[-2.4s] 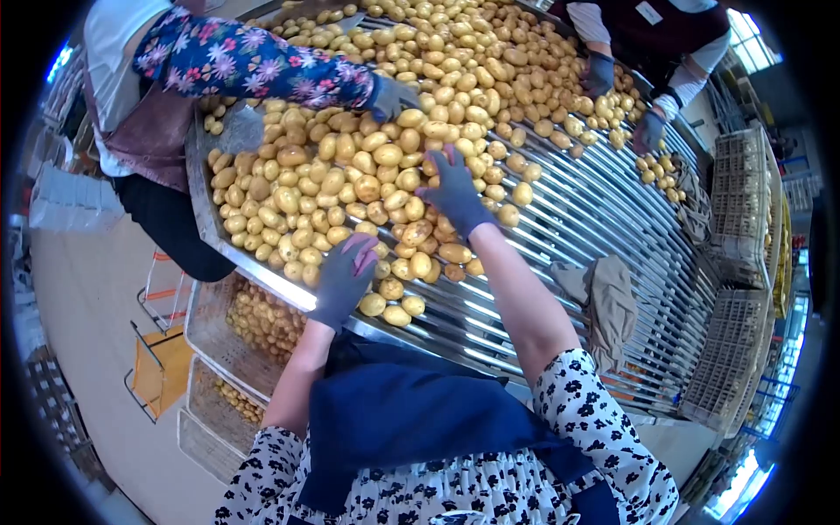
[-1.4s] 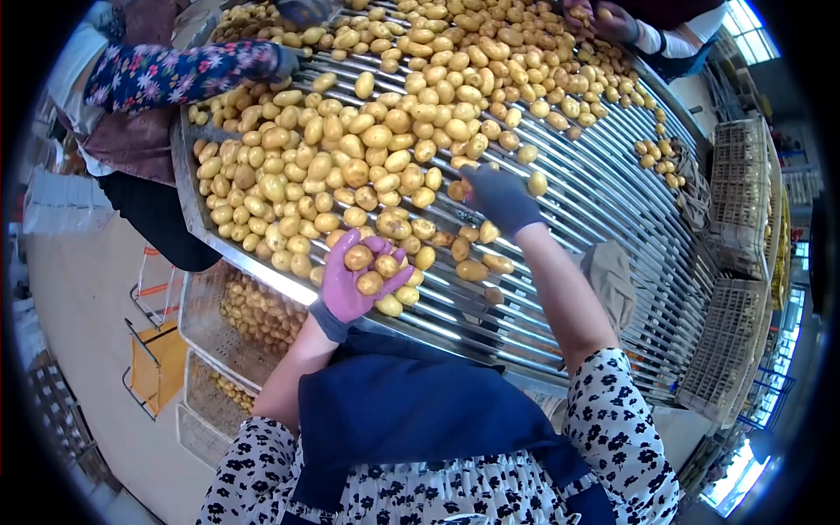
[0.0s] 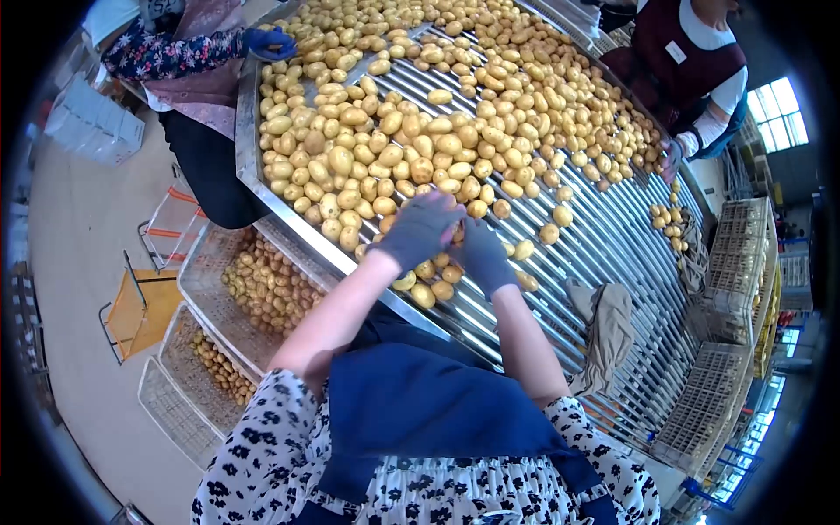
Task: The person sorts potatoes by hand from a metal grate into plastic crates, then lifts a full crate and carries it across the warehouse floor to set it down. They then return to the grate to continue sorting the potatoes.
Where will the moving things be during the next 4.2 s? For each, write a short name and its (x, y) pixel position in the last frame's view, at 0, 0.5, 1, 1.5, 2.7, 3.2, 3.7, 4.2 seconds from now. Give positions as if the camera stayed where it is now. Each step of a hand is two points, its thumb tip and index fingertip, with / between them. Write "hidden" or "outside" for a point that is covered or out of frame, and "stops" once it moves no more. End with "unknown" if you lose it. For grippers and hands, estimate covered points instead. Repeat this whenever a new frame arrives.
grey-brown cloth: (605, 328) (605, 328) (605, 328) (605, 328) (567, 316) (508, 212) (500, 213) (478, 202)
left hand: (451, 224)/(464, 203) (180, 305)/(167, 302) (297, 249)/(296, 236) (469, 231)/(469, 204) (477, 234)/(485, 219) (528, 298)/(528, 267) (530, 293)/(521, 267) (535, 266)/(527, 255)
right hand: (445, 248)/(461, 220) (444, 254)/(454, 225) (448, 272)/(458, 239) (444, 265)/(457, 233) (572, 293)/(573, 294) (689, 426)/(699, 425) (698, 452)/(695, 461) (688, 442)/(684, 453)

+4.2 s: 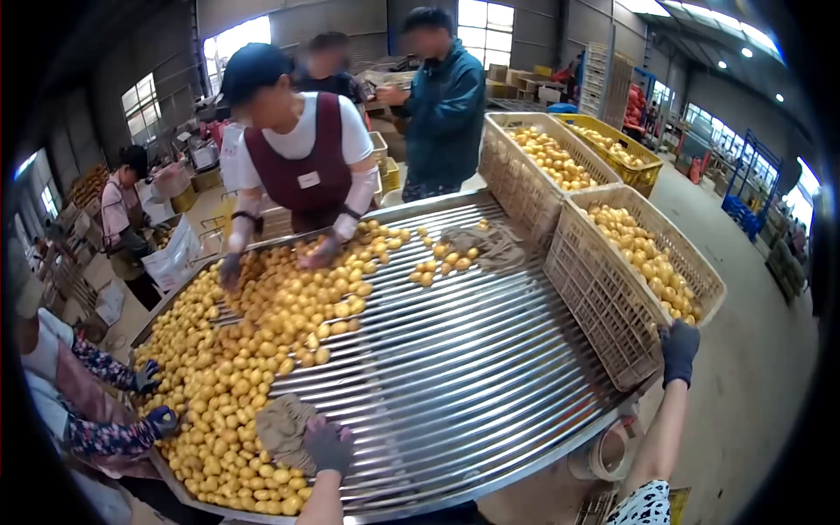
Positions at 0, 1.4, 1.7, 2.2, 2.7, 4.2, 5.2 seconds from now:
white plastic crate: (630, 282) (517, 327) (521, 333) (479, 341) (385, 362) (281, 337) (613, 281)
left hand: (349, 432)/(341, 430) (503, 443)/(490, 428) (490, 446)/(477, 475) (359, 453)/(382, 452) (265, 407)/(274, 396) (297, 430)/(301, 418) (496, 440)/(523, 434)
right hand: (663, 321)/(674, 328) (659, 318)/(629, 309) (652, 303)/(623, 292) (558, 328)/(537, 295) (227, 415)/(213, 387) (96, 323)/(105, 310) unknown

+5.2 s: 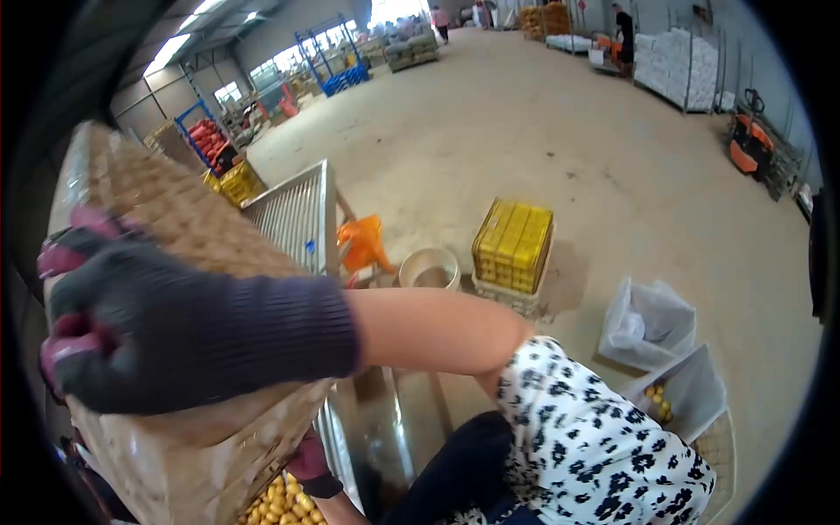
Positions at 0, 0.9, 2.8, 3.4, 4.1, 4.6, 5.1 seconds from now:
grey-brown cloth: hidden hidden hidden hidden outside outside (258, 432)
white plastic crate: (190, 308) (517, 190) (515, 237) hidden hidden hidden hidden
left hand: (273, 435)/(274, 414) (481, 232)/(498, 229) (506, 432)/(510, 433) (512, 511)/(511, 510) outside outside outside
right hand: (80, 392)/(96, 364) (484, 143)/(495, 150) (520, 277)/(525, 281) (398, 425)/(386, 427) outside outside (88, 325)/(86, 297)

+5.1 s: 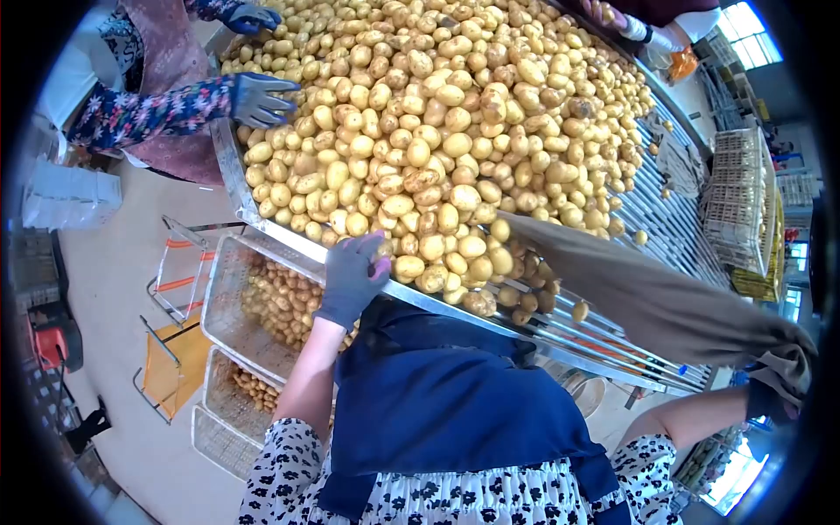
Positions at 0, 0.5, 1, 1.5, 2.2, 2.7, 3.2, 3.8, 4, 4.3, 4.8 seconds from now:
grey-brown cloth: (656, 295) (609, 297) (609, 297) (609, 297) (609, 297) (620, 304) (645, 309) stops
handful of potatoes: hidden hidden (409, 238) (340, 283) hidden hidden hidden hidden hidden hidden hidden
brownish potato: hidden hidden hidden hidden (476, 297) (570, 262) (645, 299) hidden hidden hidden hidden
handful of potatoes: hidden hidden hidden hidden hidden hidden (487, 291) hidden hidden hidden (407, 267)
left hand: (384, 263)/(383, 231) (415, 243)/(401, 236) (417, 248)/(403, 230) (315, 275)/(341, 253) (414, 260)/(417, 241) (469, 230)/(470, 215) (503, 254)/(516, 257) (456, 284)/(463, 263) (527, 280)/(542, 273) (527, 278)/(539, 268) (387, 253)/(402, 235)

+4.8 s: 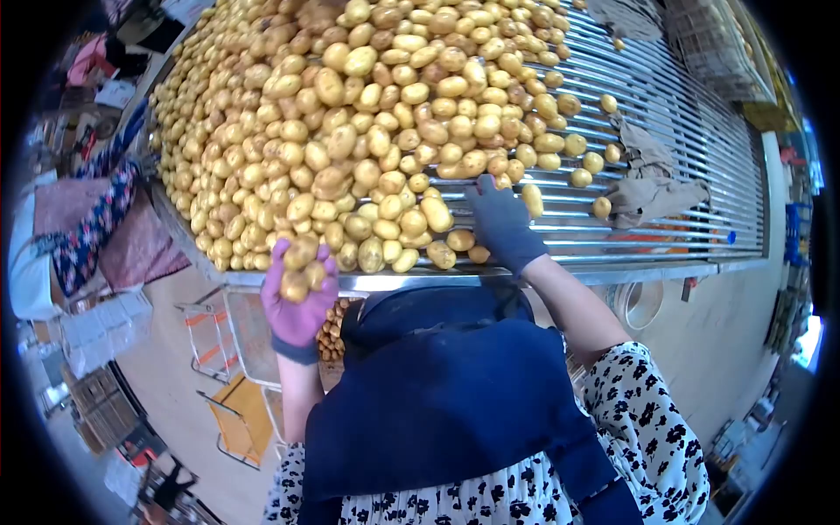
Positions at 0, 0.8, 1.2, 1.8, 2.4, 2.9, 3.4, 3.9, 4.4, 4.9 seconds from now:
handful of potatoes: hidden hidden hidden (391, 229) (370, 237) (322, 249) hidden hidden hidden hidden
left hand: (275, 265)/(284, 242) (246, 327)/(241, 311) (364, 258)/(367, 235) (369, 196)/(402, 201) (359, 210)/(375, 220) (296, 236)/(312, 229) (261, 328)/(256, 325) (422, 114)/(424, 108) (464, 165)/(462, 152) (396, 92)/(385, 88)
right hand: (481, 213)/(477, 199) (339, 320)/(337, 300) (432, 236)/(430, 227) (441, 217)/(436, 199) (502, 102)/(504, 84) (520, 121)/(516, 116) (476, 151)/(479, 150) (506, 181)/(510, 174) (525, 178)/(530, 174) (516, 176)/(517, 166)

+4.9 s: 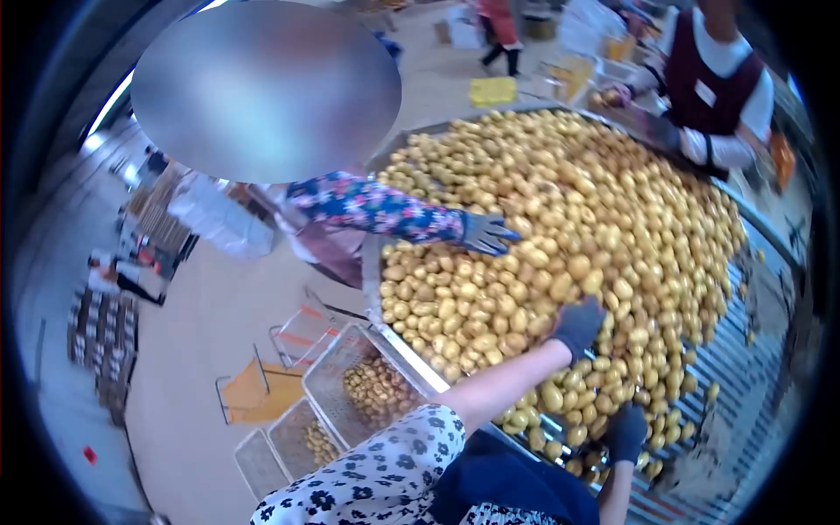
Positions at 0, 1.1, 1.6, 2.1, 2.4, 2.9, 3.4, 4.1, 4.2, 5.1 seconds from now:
handful of potatoes: hidden (425, 383) (338, 378) (401, 399) (394, 393) hidden hidden hidden hidden hidden
a few small potatoes: hidden (543, 396) (507, 394) (479, 388) (430, 389) hidden hidden hidden hidden hidden
left hand: (594, 315)/(590, 306) (415, 362)/(441, 366) (320, 370)/(336, 367) (400, 385)/(412, 368) (382, 384)/(405, 377) (359, 373)/(354, 365) (499, 334)/(479, 299) (483, 269)/(477, 253) (507, 293)/(506, 280) (349, 358)/(353, 356)
right hand: (619, 416)/(625, 410) (562, 373)/(539, 371) (517, 374)/(506, 368) (481, 370)/(481, 360) (418, 398)/(420, 374) (566, 393)/(568, 368) (556, 392)/(572, 367) (556, 391)/(570, 368) (557, 391)/(570, 369) (534, 369)/(545, 345)

